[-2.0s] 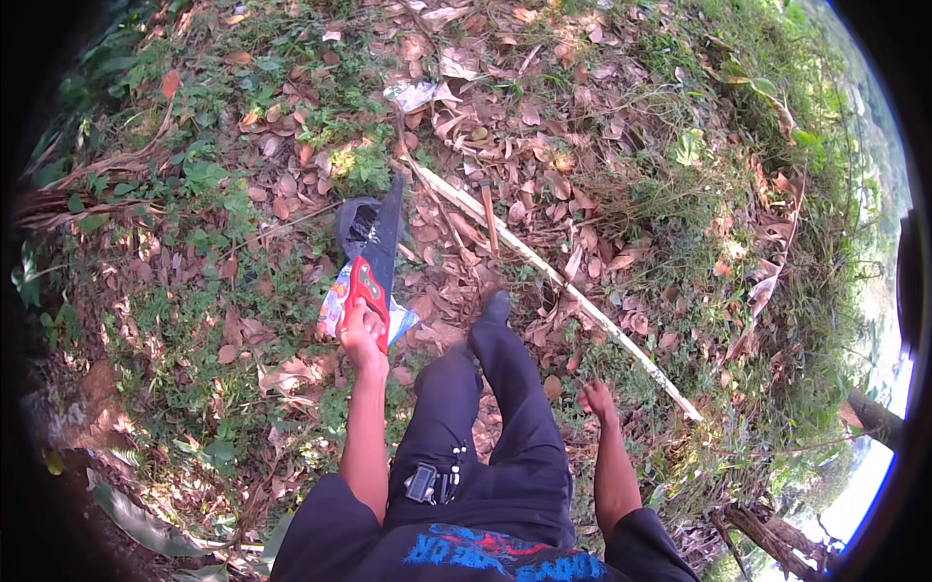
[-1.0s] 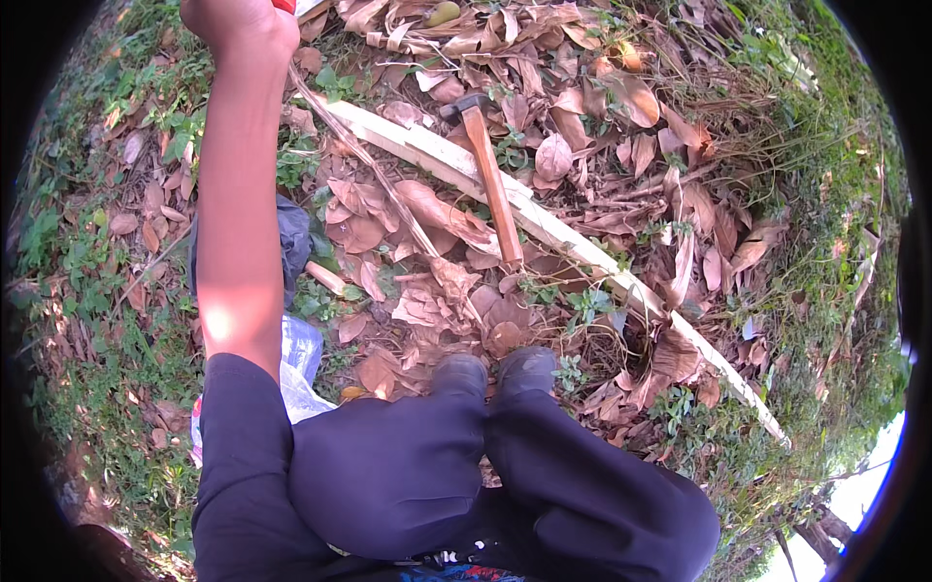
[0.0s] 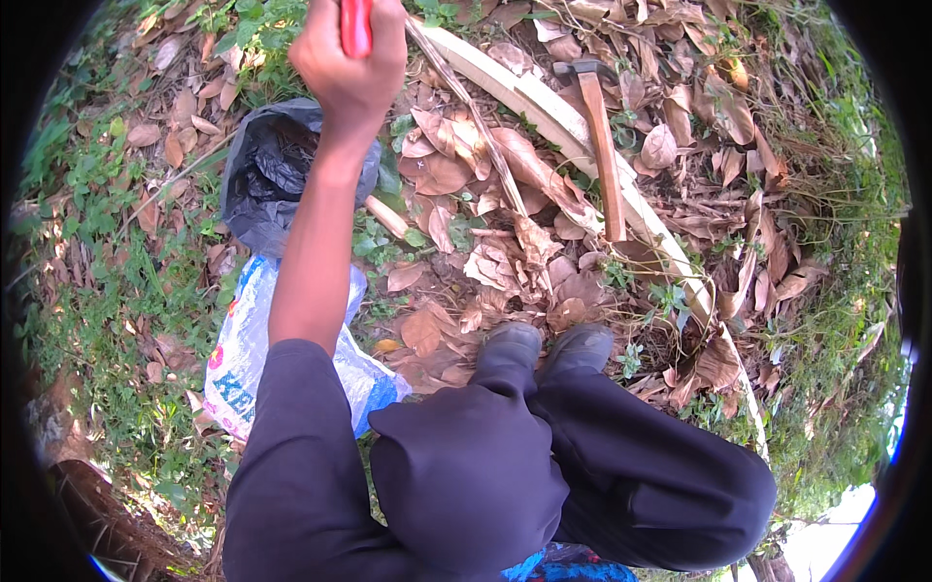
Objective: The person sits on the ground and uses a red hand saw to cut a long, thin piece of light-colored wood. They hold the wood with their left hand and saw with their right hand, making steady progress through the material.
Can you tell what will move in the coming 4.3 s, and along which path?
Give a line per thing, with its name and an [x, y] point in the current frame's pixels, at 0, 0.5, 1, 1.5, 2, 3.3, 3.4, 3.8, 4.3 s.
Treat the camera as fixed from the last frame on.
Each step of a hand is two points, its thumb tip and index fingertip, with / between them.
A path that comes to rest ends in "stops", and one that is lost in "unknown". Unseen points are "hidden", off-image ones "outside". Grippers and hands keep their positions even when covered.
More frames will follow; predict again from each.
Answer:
red-handled hand saw: [355, 17] [444, 81] [450, 94] stops
white printed plastic sack: [250, 349] [250, 349] [290, 354] [243, 399] [241, 378] [240, 363] stops
left hand: outside/[366, 13] [478, 161]/[462, 149] [392, 359]/[383, 333] [312, 401]/[298, 386] [323, 343]/[308, 315] [310, 318]/[297, 303] [310, 319]/[296, 304] [308, 320]/[293, 304] [310, 312]/[294, 296]
right hand: [473, 457]/[477, 460] [448, 477]/[453, 477] [448, 490]/[452, 489] [436, 486]/[441, 485] [449, 490]/[453, 489] [573, 352]/[576, 352] [574, 359]/[577, 360] [591, 431]/[593, 431] [628, 463]/[630, 462]

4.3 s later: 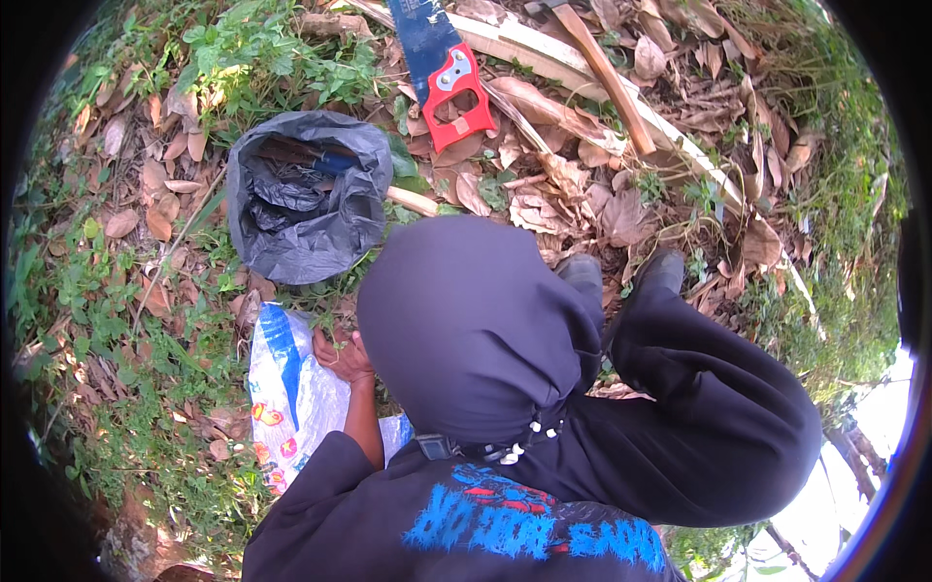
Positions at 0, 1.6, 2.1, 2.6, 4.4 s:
red-handled hand saw: [435, 51] [435, 51] [435, 51] [431, 34] outside
long light-colored wood strip: [670, 138] [670, 138] [670, 138] [670, 138] [693, 118]
wooden-handled hammer: [604, 70] [604, 70] [604, 70] [612, 50] [696, 72]
left hand: [350, 326]/[328, 317] [357, 319]/[343, 305] [314, 222]/[286, 215] [519, 140]/[478, 118] [342, 88]/[359, 98]
right hand: [698, 368]/[700, 367] [721, 78]/[718, 55] [611, 106]/[632, 82] [633, 95]/[648, 82] [641, 85]/[669, 69]

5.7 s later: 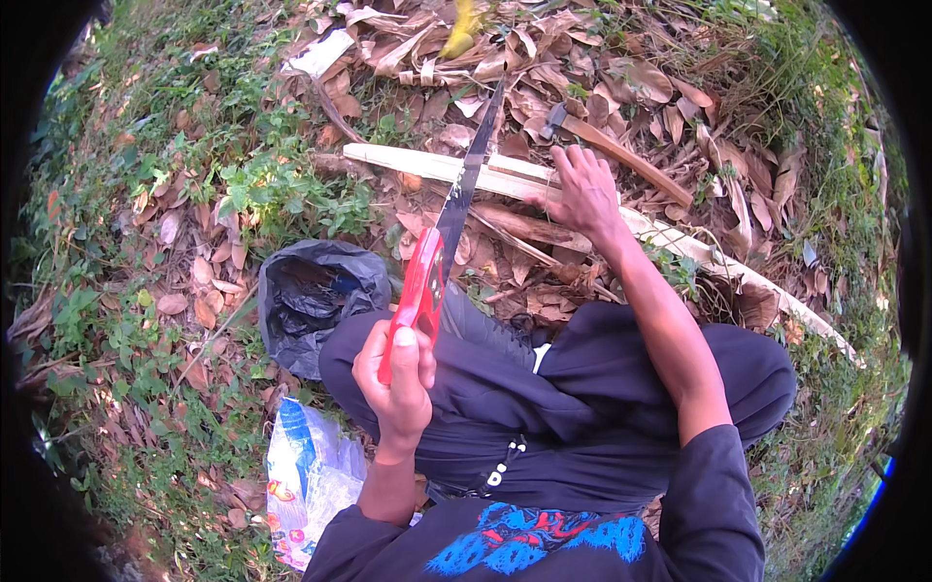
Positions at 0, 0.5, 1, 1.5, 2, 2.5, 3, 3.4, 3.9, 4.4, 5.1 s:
red-handled hand saw: [451, 221] [459, 247] [444, 195] [576, 137] [636, 203] [665, 210] [679, 211] [614, 240] [594, 264] [610, 278] [600, 279]
long light-colored wood strip: [633, 223] [631, 222] [652, 174] [687, 206] [687, 206] [642, 183] [635, 203] [633, 211] [629, 208] stops
left hand: [401, 329]/[419, 347] [412, 347]/[425, 374] [404, 330]/[417, 338] [609, 299]/[595, 259] [643, 329]/[651, 286] [471, 140]/[476, 102] [448, 164]/[439, 122] [451, 168]/[448, 130] stops
right hand: [523, 205]/[553, 162] [548, 202]/[555, 171] [573, 153]/[580, 115] [628, 199]/[607, 212] [622, 299]/[642, 284] [683, 289]/[684, 284] [685, 305]/[691, 312] [591, 337]/[596, 337] [609, 351]/[590, 369] [592, 377]/[586, 379] [586, 378]/[581, 387]

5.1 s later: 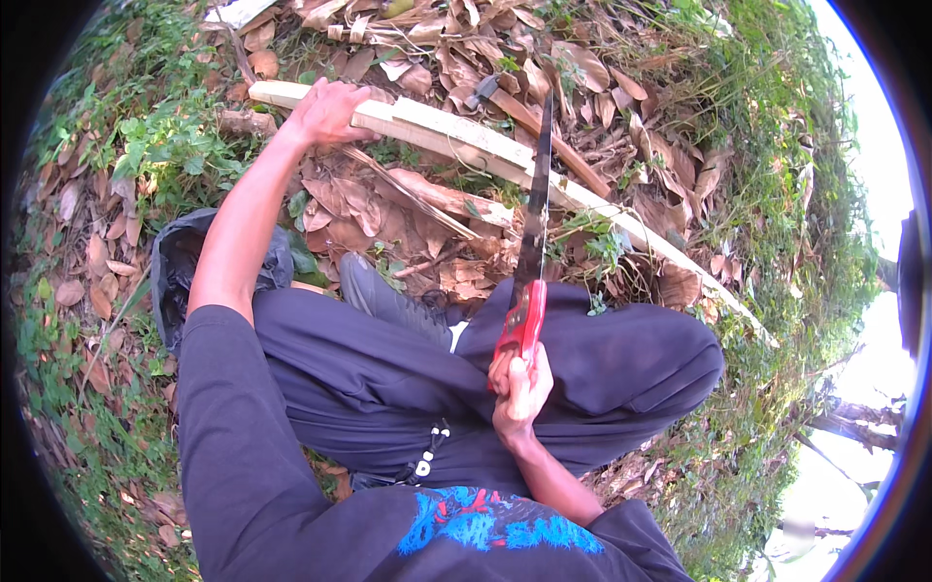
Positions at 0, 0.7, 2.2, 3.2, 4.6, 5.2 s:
red-handled hand saw: [532, 255] [650, 242] [717, 256] [745, 272] [550, 176] [497, 181]
long light-colored wood strip: [553, 185] [555, 202] [635, 146] [660, 195] [505, 99] [504, 90]
left hand: [373, 136]/[371, 94] [276, 133]/[249, 86] [531, 106]/[526, 64] [568, 162]/[535, 122] [354, 141]/[353, 102] [352, 132]/[346, 97]
right hand: [519, 357]/[512, 366] [620, 399]/[607, 389] [668, 406]/[656, 381] [691, 408]/[670, 382] [539, 314]/[545, 300] [500, 310]/[504, 288]

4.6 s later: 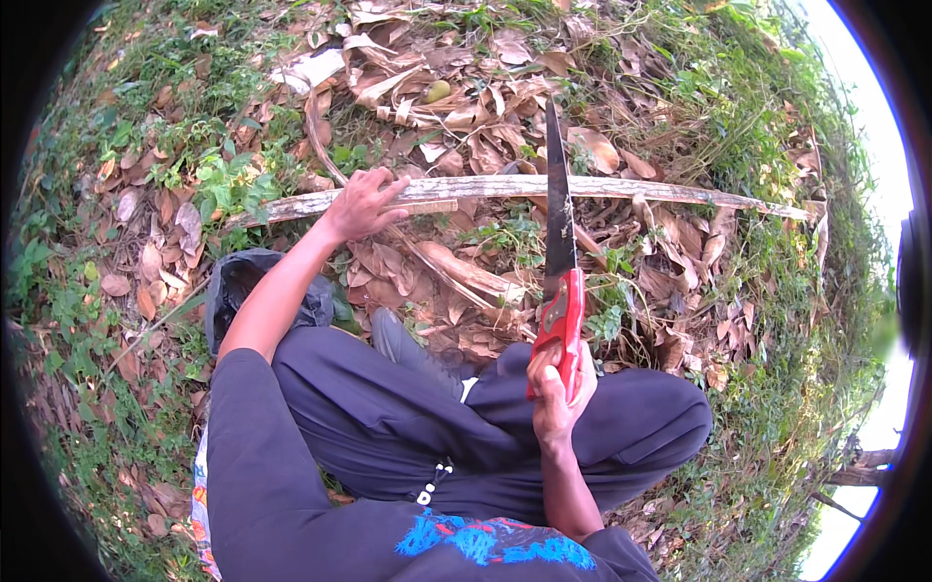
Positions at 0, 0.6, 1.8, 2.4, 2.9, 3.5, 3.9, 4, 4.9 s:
red-handled hand saw: [561, 255] [519, 258] [471, 246] [469, 250] [468, 212] [467, 236] [462, 222] [464, 240] [463, 190]
long light-colored wood strip: [532, 186] [533, 178] [515, 174] [518, 173] [516, 173] [513, 172] [507, 176] stops
left hand: [404, 213]/[405, 179] [403, 205]/[399, 173] [382, 185]/[350, 176] [383, 185]/[358, 175] stops
right hand: [545, 367]/[553, 358] [515, 364]/[520, 346] [465, 327]/[478, 337] [463, 332]/[474, 341] [471, 289]/[476, 293] [464, 307]/[472, 311] [461, 293]/[467, 299] [460, 319]/[462, 322] [462, 257]/[469, 267]

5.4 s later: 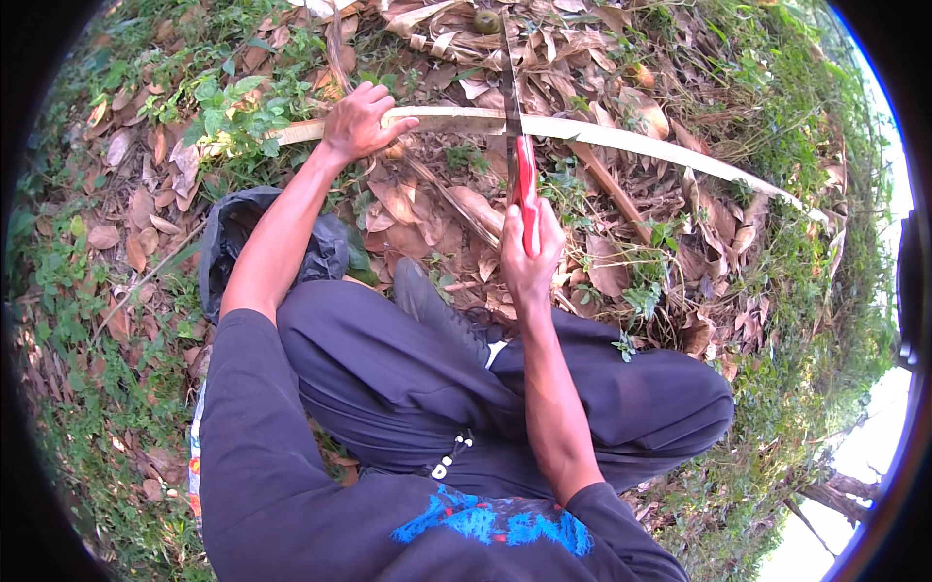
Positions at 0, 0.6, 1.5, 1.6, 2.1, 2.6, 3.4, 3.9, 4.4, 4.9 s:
red-handled hand saw: [517, 134] [516, 146] [499, 195] [508, 192] [515, 162] [515, 138] [513, 174] [512, 170] [516, 133] [516, 129]
right hand: [508, 209]/[515, 223] [503, 219]/[501, 224] [468, 279]/[472, 283] [488, 283]/[488, 288] [505, 250]/[502, 260] [511, 222]/[509, 236] [505, 260]/[500, 262] [510, 252]/[506, 263] [517, 207]/[516, 224] [509, 209]/[510, 225]

